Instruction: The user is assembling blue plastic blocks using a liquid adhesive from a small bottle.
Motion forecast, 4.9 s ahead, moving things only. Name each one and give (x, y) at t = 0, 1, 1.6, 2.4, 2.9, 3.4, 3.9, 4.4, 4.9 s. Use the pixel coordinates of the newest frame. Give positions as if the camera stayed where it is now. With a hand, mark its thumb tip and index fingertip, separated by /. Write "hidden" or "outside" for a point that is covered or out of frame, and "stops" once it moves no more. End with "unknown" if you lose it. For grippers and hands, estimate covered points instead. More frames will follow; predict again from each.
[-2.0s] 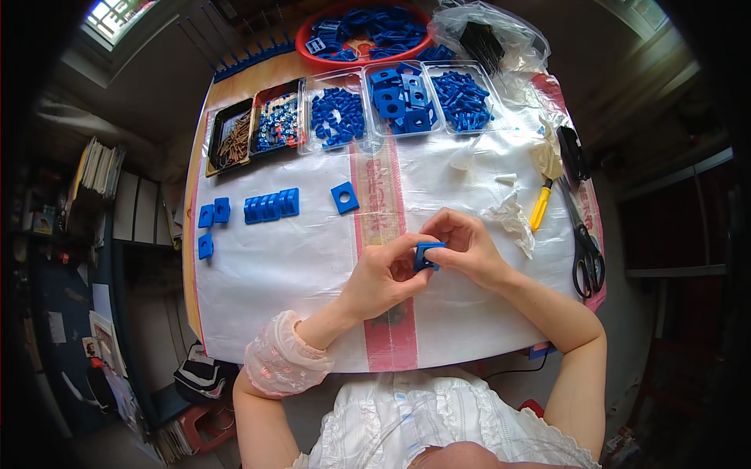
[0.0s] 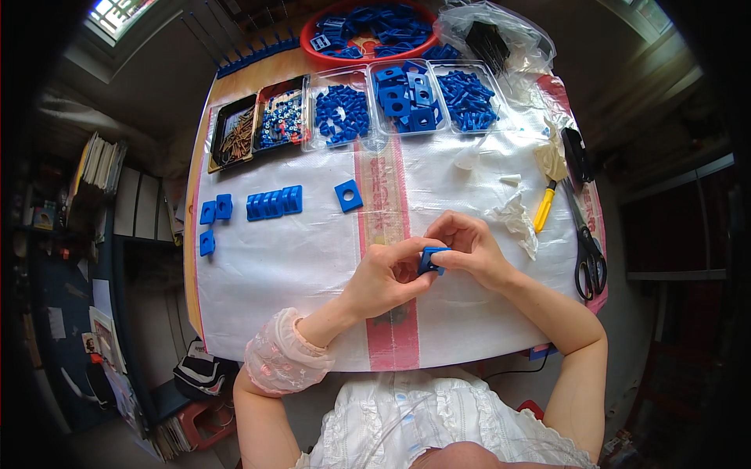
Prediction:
left hand: (430, 275)/(442, 250) (430, 276)/(442, 252) (431, 277)/(443, 253) (427, 280)/(444, 257) (431, 277)/(443, 252) (426, 258)/(440, 232) (417, 243)/(435, 229) stops
right hand: (435, 258)/(429, 239) (435, 259)/(429, 240) (434, 260)/(428, 240) (432, 264)/(426, 244) (433, 257)/(427, 240) (440, 242)/(429, 227) (440, 241)/(431, 222) (440, 243)/(436, 228) (442, 243)/(437, 226)

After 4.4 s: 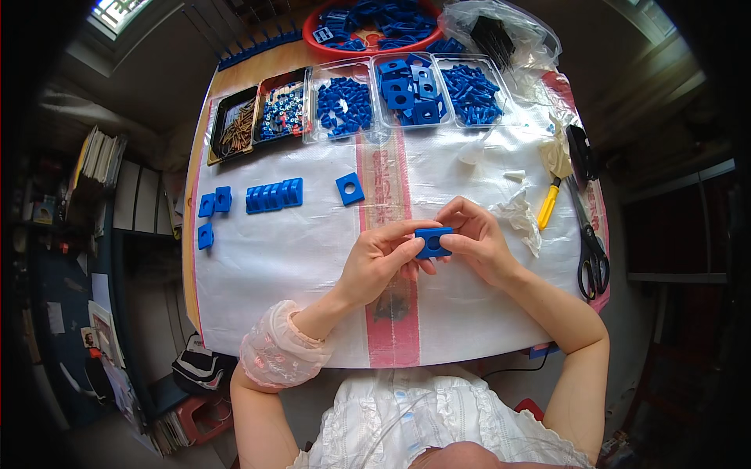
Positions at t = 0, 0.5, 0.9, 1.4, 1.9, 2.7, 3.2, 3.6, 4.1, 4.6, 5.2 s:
assembled blue block with round hole: (433, 242) (433, 243) (435, 243) (434, 241) (434, 241) (435, 241) (436, 242) (436, 245) (435, 246) (435, 242) (283, 209)
left hand: (419, 240)/(437, 225) (421, 238)/(440, 226) (422, 238)/(442, 226) (424, 241)/(439, 225) (429, 252)/(439, 226) (428, 258)/(436, 232) (428, 257)/(437, 232) (430, 257)/(441, 232) (430, 256)/(440, 231) (431, 252)/(440, 228) (270, 214)/(281, 196)
right hand: (443, 239)/(439, 223) (445, 238)/(440, 221) (447, 237)/(440, 220) (442, 238)/(438, 219) (440, 243)/(438, 219) (439, 254)/(436, 220) (439, 253)/(436, 221) (448, 232)/(438, 221) (448, 232)/(440, 220) (451, 225)/(438, 217) (461, 212)/(441, 217)

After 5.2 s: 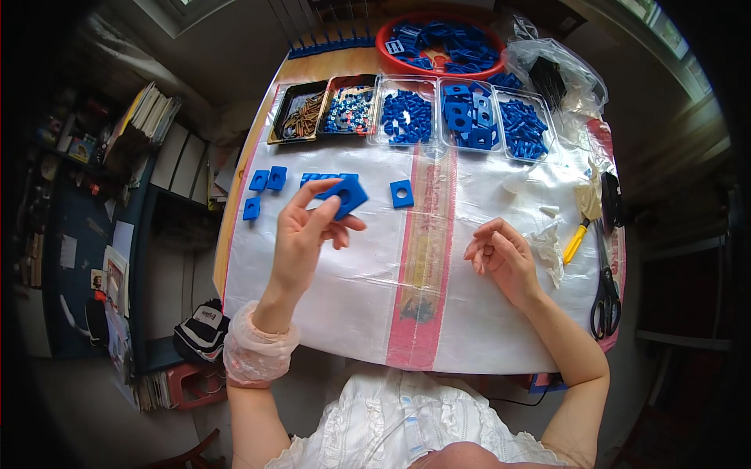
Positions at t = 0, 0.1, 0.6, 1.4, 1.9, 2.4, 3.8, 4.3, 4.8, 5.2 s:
assembled blue block with round hole: (343, 196) (302, 200) (272, 208) stops
flat blue plate with round hole: (401, 193) (401, 193) (401, 193) (401, 193) (401, 193) (401, 193) (401, 193) (401, 193) (471, 246) (473, 246)
left hand: (330, 198)/(341, 185) (292, 203)/(299, 191) (269, 212)/(267, 204) (262, 231)/(251, 218) (274, 222)/(259, 209) (283, 217)/(264, 205) (391, 219)/(386, 185) (403, 208)/(398, 181) (464, 263)/(474, 228) (462, 237)/(474, 250)

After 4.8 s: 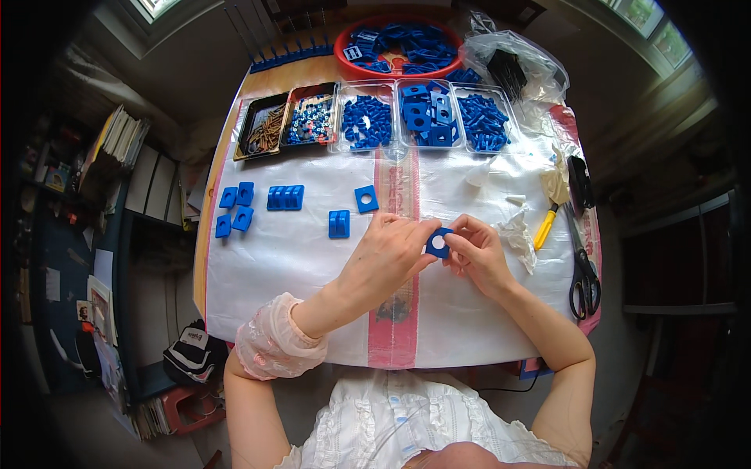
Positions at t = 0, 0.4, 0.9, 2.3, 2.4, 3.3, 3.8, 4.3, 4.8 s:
flat blue plate with round hole: (439, 243) (440, 243) (440, 244) (427, 229) stops
small translucent glue bottle: (479, 176) (479, 176) (479, 176) (484, 181) (499, 189) (522, 212) (519, 219) stops
left hand: (434, 260)/(440, 224) (429, 234)/(442, 246) (425, 232)/(447, 246) (413, 222)/(442, 231) stops
right hand: (450, 233)/(447, 238) (452, 235)/(448, 244) (456, 227)/(450, 231) (479, 187)/(485, 176) (493, 191)/(494, 178) (532, 202)/(526, 211) (522, 209)/(522, 217) stops

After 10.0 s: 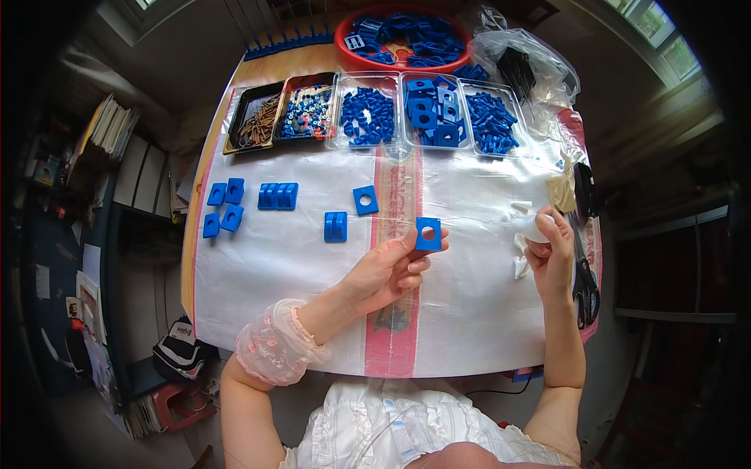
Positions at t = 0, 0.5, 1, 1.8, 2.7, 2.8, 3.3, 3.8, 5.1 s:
small translucent glue bottle: (535, 227) (535, 227) (535, 228) (534, 230) (532, 233) (531, 233) (533, 233) (534, 232) (523, 239)
left hand: (412, 225)/(443, 234) (410, 224)/(444, 235) (413, 226)/(444, 234) (405, 219)/(436, 224) stops
right hand: (542, 215)/(543, 228) (541, 215)/(543, 229) (540, 216)/(542, 227) (543, 218)/(544, 230) (538, 221)/(540, 231) (538, 221)/(540, 231) (539, 220)/(541, 233) (542, 219)/(544, 231) (528, 227)/(531, 238)

